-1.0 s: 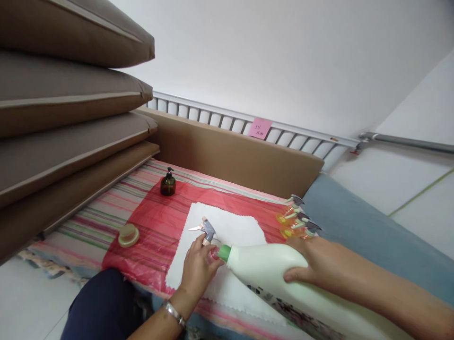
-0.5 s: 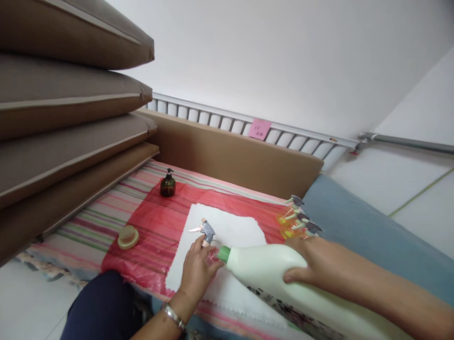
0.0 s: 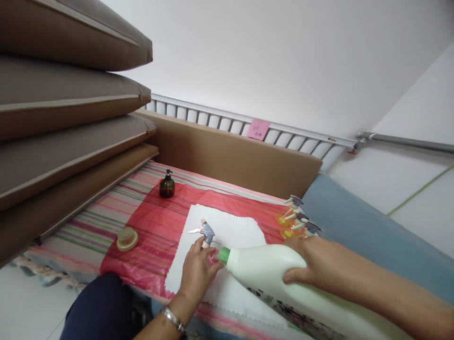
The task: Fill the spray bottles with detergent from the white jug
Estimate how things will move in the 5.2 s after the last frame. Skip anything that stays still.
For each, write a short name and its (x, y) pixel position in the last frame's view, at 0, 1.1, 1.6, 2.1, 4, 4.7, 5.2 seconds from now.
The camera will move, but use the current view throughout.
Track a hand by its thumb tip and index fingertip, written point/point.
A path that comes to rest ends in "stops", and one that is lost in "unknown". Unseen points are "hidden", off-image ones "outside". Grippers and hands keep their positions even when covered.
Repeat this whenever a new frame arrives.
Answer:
white detergent jug: (302, 292) (304, 294) (304, 294) (304, 294) (237, 200) stops
gray and pink spray head: (206, 231) (206, 231) (206, 231) (206, 231) (206, 231) (252, 216) (253, 240)
left hand: (219, 261)/(217, 250) (219, 260)/(217, 250) (219, 260)/(217, 249) (219, 261)/(217, 249) (214, 264)/(210, 251) (215, 260)/(214, 251) (214, 276)/(216, 248)
right hand: (287, 273)/(289, 263) (289, 274)/(290, 264) (290, 275)/(290, 264) (290, 276)/(290, 265) (247, 208)/(256, 202) (248, 213)/(246, 213) (253, 240)/(255, 249)

